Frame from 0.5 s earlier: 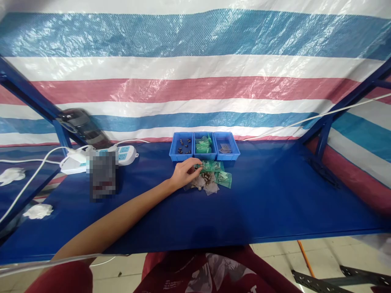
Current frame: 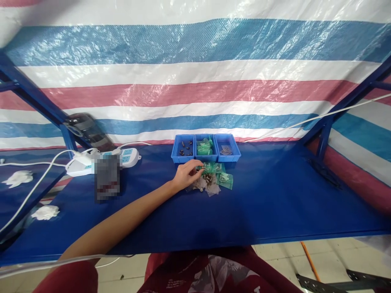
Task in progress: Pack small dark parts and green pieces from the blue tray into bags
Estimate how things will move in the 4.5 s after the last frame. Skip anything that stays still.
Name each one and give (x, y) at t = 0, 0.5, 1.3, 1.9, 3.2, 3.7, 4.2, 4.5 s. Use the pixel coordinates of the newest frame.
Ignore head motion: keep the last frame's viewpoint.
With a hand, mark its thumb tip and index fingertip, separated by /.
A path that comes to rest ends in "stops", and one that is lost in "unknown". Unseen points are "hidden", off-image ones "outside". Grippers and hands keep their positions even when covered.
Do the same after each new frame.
small dark plastic part: (203, 166) (201, 164) (202, 164) (203, 165) (207, 155) stops
left hand: (202, 171)/(204, 167) (201, 168)/(201, 164) (201, 166)/(202, 164) (201, 167)/(202, 166) (201, 159)/(206, 154) (203, 160)/(205, 158) (202, 159)/(204, 159) (202, 157)/(203, 156)

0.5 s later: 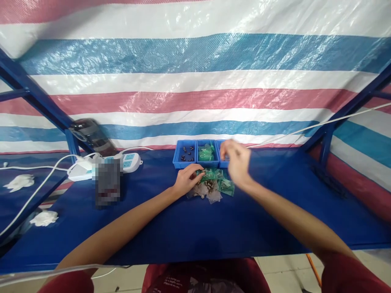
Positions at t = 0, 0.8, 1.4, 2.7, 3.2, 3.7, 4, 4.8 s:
small dark plastic part: (203, 170) (204, 171) (205, 171) (209, 162) stops
left hand: (203, 174)/(203, 170) (202, 173)/(204, 170) (203, 173)/(204, 172) (203, 166)/(208, 161) (204, 166)/(207, 165) (204, 166)/(206, 165) (204, 163)/(205, 162) (202, 164)/(203, 163)

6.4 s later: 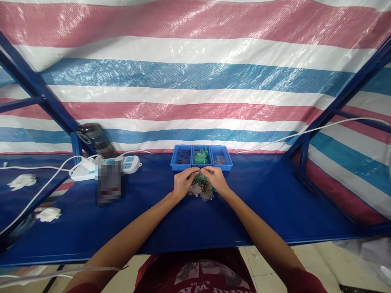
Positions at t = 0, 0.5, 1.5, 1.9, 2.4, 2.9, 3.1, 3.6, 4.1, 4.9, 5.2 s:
small dark plastic part: (200, 169) (200, 170) (200, 168) (199, 167) (200, 168) (200, 171) (189, 157) hidden hidden hidden hidden
small dark plastic part: hidden hidden hidden hidden hidden hidden hidden hidden hidden (184, 178) (186, 167)
left hand: (198, 173)/(200, 170) (198, 174)/(199, 169) (198, 173)/(198, 170) (197, 172)/(198, 167) (198, 173)/(199, 168) (199, 171)/(200, 169) (189, 158)/(190, 156) (188, 177)/(189, 173) (187, 181)/(189, 178) (184, 184)/(185, 181) (185, 174)/(188, 170)

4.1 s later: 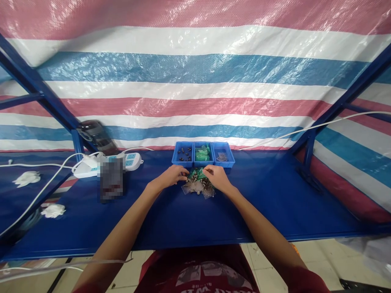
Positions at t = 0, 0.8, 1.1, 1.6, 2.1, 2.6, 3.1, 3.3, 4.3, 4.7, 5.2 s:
small dark plastic part: hidden (185, 175) (187, 164) (197, 166) (200, 170) (201, 170) (199, 170) (200, 169) (196, 168) stops
left hand: (188, 178)/(190, 175) (185, 181)/(186, 178) (186, 171)/(189, 167) (196, 170)/(198, 165) (199, 173)/(201, 170) (199, 173)/(201, 170) (199, 173)/(199, 171) (199, 173)/(200, 171) (196, 170)/(198, 171) stops
right hand: (204, 171)/(203, 175) (204, 170)/(202, 174) (204, 170)/(203, 174) (204, 168)/(201, 172) (202, 169)/(201, 174) (202, 169)/(201, 175) (201, 170)/(200, 172) (202, 169)/(201, 171) (207, 164)/(207, 162) (209, 161)/(209, 164) (213, 156)/(212, 168)

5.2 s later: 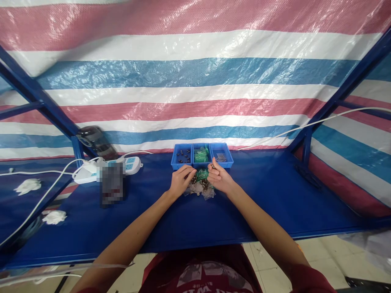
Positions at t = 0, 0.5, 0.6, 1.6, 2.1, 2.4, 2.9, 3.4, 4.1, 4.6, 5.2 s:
right hand: (212, 157)/(211, 168) (209, 159)/(208, 167) (209, 159)/(207, 166) (206, 165)/(204, 164) (208, 161)/(208, 167) (204, 166)/(202, 165) (205, 164)/(204, 167) (205, 165)/(203, 163) (211, 159)/(209, 165) (205, 165)/(204, 168) (205, 165)/(204, 167)

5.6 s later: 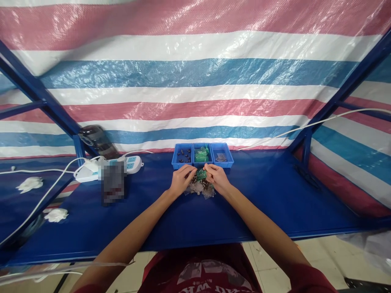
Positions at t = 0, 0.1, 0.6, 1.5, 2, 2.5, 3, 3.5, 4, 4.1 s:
right hand: (206, 164)/(205, 169) (206, 164)/(204, 167) (203, 166)/(205, 177) (201, 170)/(201, 169) (201, 169)/(203, 175) (203, 167)/(207, 179) (201, 171)/(198, 167) (202, 170)/(199, 169) stops

